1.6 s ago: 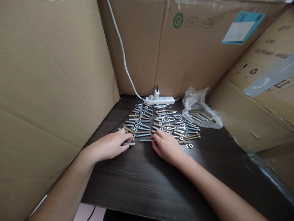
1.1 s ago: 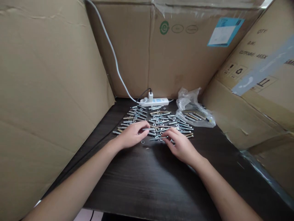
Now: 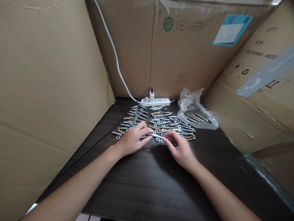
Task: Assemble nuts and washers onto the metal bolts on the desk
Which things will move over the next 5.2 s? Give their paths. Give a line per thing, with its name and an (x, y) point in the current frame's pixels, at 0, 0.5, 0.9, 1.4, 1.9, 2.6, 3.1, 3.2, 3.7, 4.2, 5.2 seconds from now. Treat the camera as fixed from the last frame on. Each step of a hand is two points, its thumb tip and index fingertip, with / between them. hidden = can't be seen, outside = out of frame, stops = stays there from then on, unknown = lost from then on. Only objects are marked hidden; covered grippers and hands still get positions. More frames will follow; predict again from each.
silver metal sleeve: (153, 135) (154, 138) (156, 141) (158, 139) (158, 140) (158, 140) (158, 140) (158, 140) (158, 140) (160, 137) (161, 141)
thin lock washer: (143, 144) (143, 144) (143, 144) (143, 144) (143, 144) (144, 144) (145, 140) (146, 139) (147, 135) (150, 134) (155, 139)
flat silver washer: hidden hidden hidden (132, 129) (129, 138) hidden hidden hidden hidden (150, 134) (155, 139)
left hand: (151, 137)/(153, 134) (152, 139)/(154, 138) (153, 143)/(157, 141) (133, 131)/(134, 134) (127, 142)/(126, 145) (142, 144)/(142, 145) (143, 145)/(142, 145) (143, 146)/(142, 146) (146, 136)/(145, 139) (149, 134)/(152, 134) (152, 142)/(155, 141)
right hand: (164, 140)/(164, 139) (163, 142)/(162, 140) (161, 145)/(158, 142) (162, 144)/(161, 142) (162, 144)/(160, 142) (162, 144)/(160, 143) (162, 144)/(161, 142) (163, 143)/(161, 142) (163, 143)/(161, 142) (163, 141)/(162, 141) (163, 144)/(163, 143)

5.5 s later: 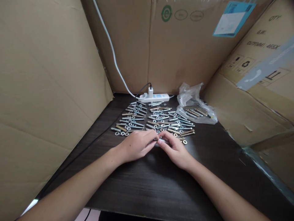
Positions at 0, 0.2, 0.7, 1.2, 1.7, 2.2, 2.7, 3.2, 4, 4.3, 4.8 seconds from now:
silver bolt: (161, 141) (165, 139) (164, 139) (166, 133) (169, 134) (167, 134) stops
silver metal sleeve: (163, 141) (167, 141) (166, 141) (169, 135) (173, 136) hidden hidden hidden hidden hidden hidden
silver hex nut: hidden hidden (139, 146) (154, 127) (157, 132) (161, 133) (162, 133) stops
left hand: (156, 143)/(157, 144) (147, 138)/(147, 139) (140, 147)/(139, 147) (161, 130)/(157, 129) (158, 135)/(155, 132) (162, 137)/(160, 133) (159, 138)/(163, 130) (163, 134)/(161, 137) (162, 133)/(159, 139) (162, 133)/(158, 139) (161, 135)/(160, 137)
right hand: (159, 142)/(157, 142) (160, 140)/(159, 140) (160, 141)/(158, 141) (164, 135)/(162, 134) (166, 134)/(163, 134) (165, 135)/(164, 137) stops

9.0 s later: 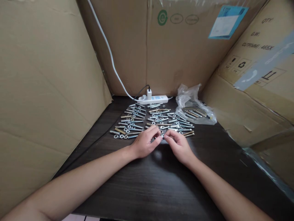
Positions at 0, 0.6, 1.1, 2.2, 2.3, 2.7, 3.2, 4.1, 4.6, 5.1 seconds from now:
silver bolt: (165, 137) (165, 136) (166, 136) (165, 137) (165, 138) (164, 139) (179, 123) (193, 113) hidden hidden
silver hex nut: (162, 137) (162, 136) (162, 136) (162, 136) (162, 138) (161, 139) (174, 122) hidden hidden hidden
left hand: (161, 137)/(159, 139) (161, 139)/(161, 138) (157, 141)/(163, 134) (159, 140)/(161, 140) (160, 140)/(161, 141) (159, 142)/(161, 141) (144, 132)/(145, 132) (141, 129)/(143, 131) (130, 122)/(132, 124) (124, 128)/(121, 132)
right hand: (165, 137)/(166, 141) (165, 136)/(166, 141) (166, 135)/(168, 141) (165, 136)/(166, 141) (165, 136)/(166, 141) (164, 138)/(165, 143) (180, 125)/(178, 126) (193, 113)/(192, 112) unknown

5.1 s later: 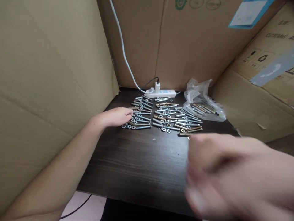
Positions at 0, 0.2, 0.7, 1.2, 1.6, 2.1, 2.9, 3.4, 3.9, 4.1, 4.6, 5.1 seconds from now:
silver bolt: (143, 127) (143, 127) (141, 128) (142, 130) (155, 127) (160, 125) (159, 128) stops
silver metal sleeve: hidden hidden hidden (124, 126) (143, 123) (151, 122) (153, 127) (153, 130) (155, 131) (155, 129) (157, 127) (160, 130)
left hand: (131, 118)/(128, 122) (126, 121)/(124, 124) (118, 123)/(121, 124) (123, 124)/(125, 125) (142, 123)/(144, 123) (150, 126)/(152, 124) (154, 131)/(156, 129) (155, 133)/(155, 131) (158, 135)/(155, 131) (155, 133)/(154, 130) (152, 127)/(153, 127) (125, 125)/(125, 126)

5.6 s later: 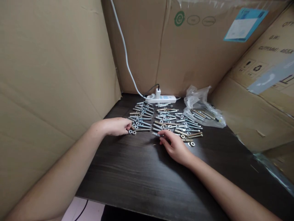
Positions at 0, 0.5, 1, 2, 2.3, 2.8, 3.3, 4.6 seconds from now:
silver bolt: (159, 136) (158, 136) (158, 137) (161, 133) (169, 132) (173, 136) (178, 136) (167, 137)
silver metal sleeve: (160, 136) (159, 136) (158, 137) (163, 133) (170, 133) (174, 137) (178, 136) (169, 138)
silver hex nut: (130, 131) (131, 131) (131, 139) (154, 139) (157, 138) (157, 138) (157, 138) hidden
thin lock washer: (128, 134) (128, 134) (127, 144) (152, 143) (155, 141) (155, 141) (155, 141) hidden
flat silver washer: hidden hidden (127, 141) (146, 140) (152, 140) (152, 138) (157, 133) (166, 137)
left hand: (125, 132)/(126, 132) (131, 131)/(130, 132) (129, 140)/(128, 138) (152, 141)/(150, 142) (152, 141)/(154, 141) (152, 141)/(151, 142) (158, 136)/(155, 140) (163, 140)/(167, 137)
right hand: (162, 139)/(158, 136) (162, 140)/(158, 137) (162, 140)/(157, 137) (166, 137)/(163, 134) (171, 137)/(169, 134) (173, 141)/(173, 141) (173, 138)/(175, 145) (166, 141)/(163, 139)

